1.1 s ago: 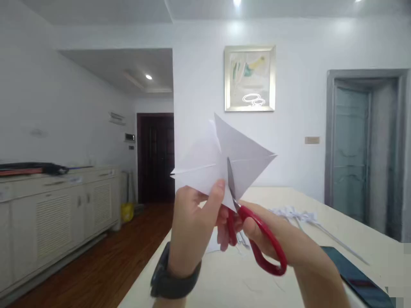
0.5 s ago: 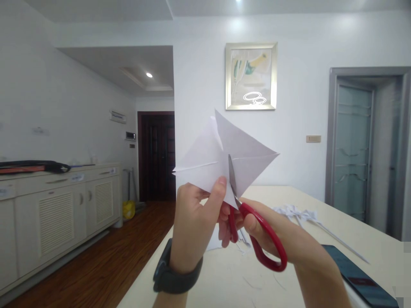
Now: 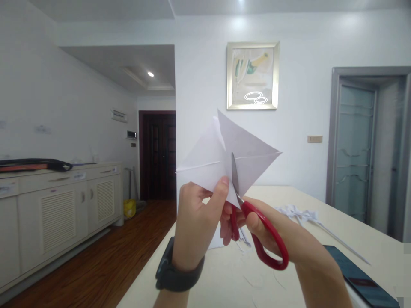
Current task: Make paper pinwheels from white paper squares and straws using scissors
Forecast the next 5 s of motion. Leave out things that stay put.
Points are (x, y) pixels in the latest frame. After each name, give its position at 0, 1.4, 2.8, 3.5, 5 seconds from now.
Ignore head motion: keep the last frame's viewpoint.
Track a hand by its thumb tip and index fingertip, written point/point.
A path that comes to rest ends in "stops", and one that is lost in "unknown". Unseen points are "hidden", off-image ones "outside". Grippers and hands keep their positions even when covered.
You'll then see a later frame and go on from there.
left hand: (228, 181)/(231, 215) (231, 181)/(232, 218) (230, 180)/(231, 217) (231, 181)/(231, 221) (233, 185)/(230, 229)
right hand: (235, 217)/(235, 231) (235, 223)/(239, 231) (241, 212)/(234, 230) (234, 221)/(241, 240) (244, 207)/(241, 241)

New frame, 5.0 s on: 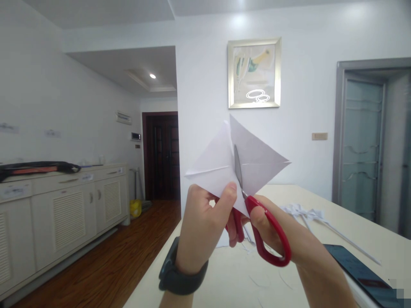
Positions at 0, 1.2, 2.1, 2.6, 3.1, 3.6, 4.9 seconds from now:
red-handled scissors: (250, 207) (255, 214) (250, 245) (251, 248) (254, 255) stops
white paper square with diagonal slits: (234, 166) (192, 166) (236, 178) (236, 185) (233, 183) (240, 186) (240, 191)
left hand: (235, 186)/(233, 229) (208, 175)/(206, 181) (233, 185)/(230, 185) (231, 190)/(232, 192) (230, 189)/(230, 182) (237, 185)/(234, 179) (241, 191)/(243, 185)
right hand: (247, 208)/(245, 242) (251, 221)/(258, 223) (251, 245)/(252, 243) unknown

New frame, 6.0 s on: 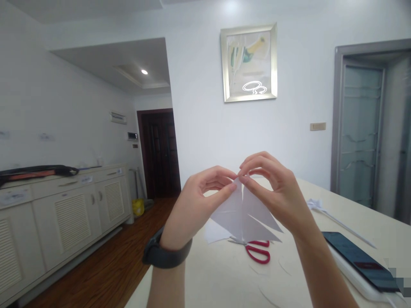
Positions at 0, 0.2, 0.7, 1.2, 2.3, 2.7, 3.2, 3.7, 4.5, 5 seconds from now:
white paper square with diagonal slits: (242, 214) (243, 210) (238, 213) (236, 214) (237, 215) (236, 215) (235, 216) (236, 218) stops
left hand: (238, 185)/(242, 181) (237, 183)/(240, 185) (236, 182)/(238, 186) (237, 183)/(240, 186) (238, 186)/(243, 191) (236, 186)/(241, 189) (238, 187)/(242, 192) (240, 188)/(242, 194) (242, 193)/(245, 193) (240, 190)/(243, 190)
right hand: (244, 177)/(240, 179) (242, 180)/(240, 182) (240, 178)/(238, 182) (238, 187)/(239, 184) (243, 183)/(245, 186) (242, 184)/(242, 187) (240, 186)/(240, 190) (240, 187)/(241, 191) (243, 188)/(243, 192) (243, 190)/(242, 191)

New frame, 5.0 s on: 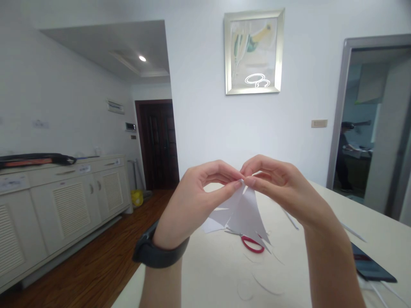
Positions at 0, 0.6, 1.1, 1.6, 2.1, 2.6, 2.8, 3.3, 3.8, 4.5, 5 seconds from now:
white paper square with diagonal slits: (239, 212) (235, 211) (234, 211) (234, 211) (233, 212) (234, 205) (233, 205) (230, 204) (231, 205) (230, 203) (237, 205)
left hand: (244, 181)/(247, 182) (242, 181)/(243, 182) (242, 181)/(242, 183) (243, 180)/(242, 183) (240, 181)/(239, 184) (238, 178)/(237, 172) (236, 179)/(236, 173) (233, 179)/(234, 174) (234, 180)/(234, 174) (233, 179)/(234, 175) (236, 179)/(237, 174)
right hand: (247, 181)/(246, 183) (245, 182)/(243, 185) (242, 181)/(241, 184) (243, 180)/(242, 184) (244, 180)/(242, 185) (245, 175)/(242, 182) (243, 175)/(239, 182) (240, 177)/(238, 182) (241, 178)/(240, 183) (239, 177)/(237, 181) (244, 174)/(239, 181)

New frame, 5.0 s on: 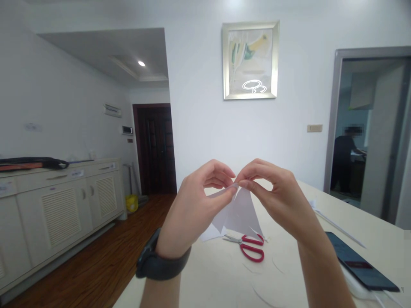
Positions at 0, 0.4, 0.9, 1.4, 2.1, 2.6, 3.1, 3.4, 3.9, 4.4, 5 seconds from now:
white paper square with diagonal slits: (236, 213) (235, 212) (235, 210) (236, 210) (235, 209) (235, 207) (236, 208) (234, 204) (241, 205) (246, 233) (242, 226)
left hand: (236, 186)/(236, 181) (236, 184)/(237, 181) (236, 184)/(236, 181) (238, 184)/(236, 181) (237, 183)/(235, 182) (238, 182)/(236, 184) (239, 182)/(238, 184) (236, 180)/(236, 183) (241, 182)/(240, 183) (246, 188)/(247, 190) (243, 188)/(244, 191)
right hand: (243, 181)/(239, 188) (241, 180)/(238, 185) (242, 180)/(239, 188) (242, 183)/(239, 188) (244, 180)/(242, 185) (244, 179)/(243, 185) (245, 180)/(243, 185) (245, 180)/(244, 183) (251, 178)/(249, 184) (250, 188)/(250, 187) (248, 187)/(250, 189)

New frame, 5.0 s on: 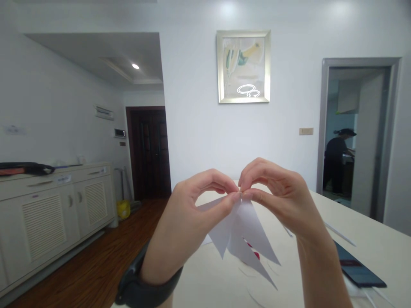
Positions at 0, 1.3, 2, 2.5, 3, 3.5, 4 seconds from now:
white paper square with diagonal slits: (237, 231) (245, 249) (244, 250) (246, 244) (242, 249) (246, 246) (244, 244)
left hand: (237, 192)/(239, 196) (245, 201)/(248, 203) (247, 203)/(249, 204) (247, 200)/(241, 204) (246, 202)/(248, 202) (248, 203)/(247, 204) (243, 204)/(246, 205)
right hand: (243, 192)/(244, 194) (249, 198)/(251, 198) (249, 202)/(253, 200) (249, 199)/(253, 199) (251, 201)/(254, 200) (250, 203)/(254, 200) (248, 203)/(252, 202)

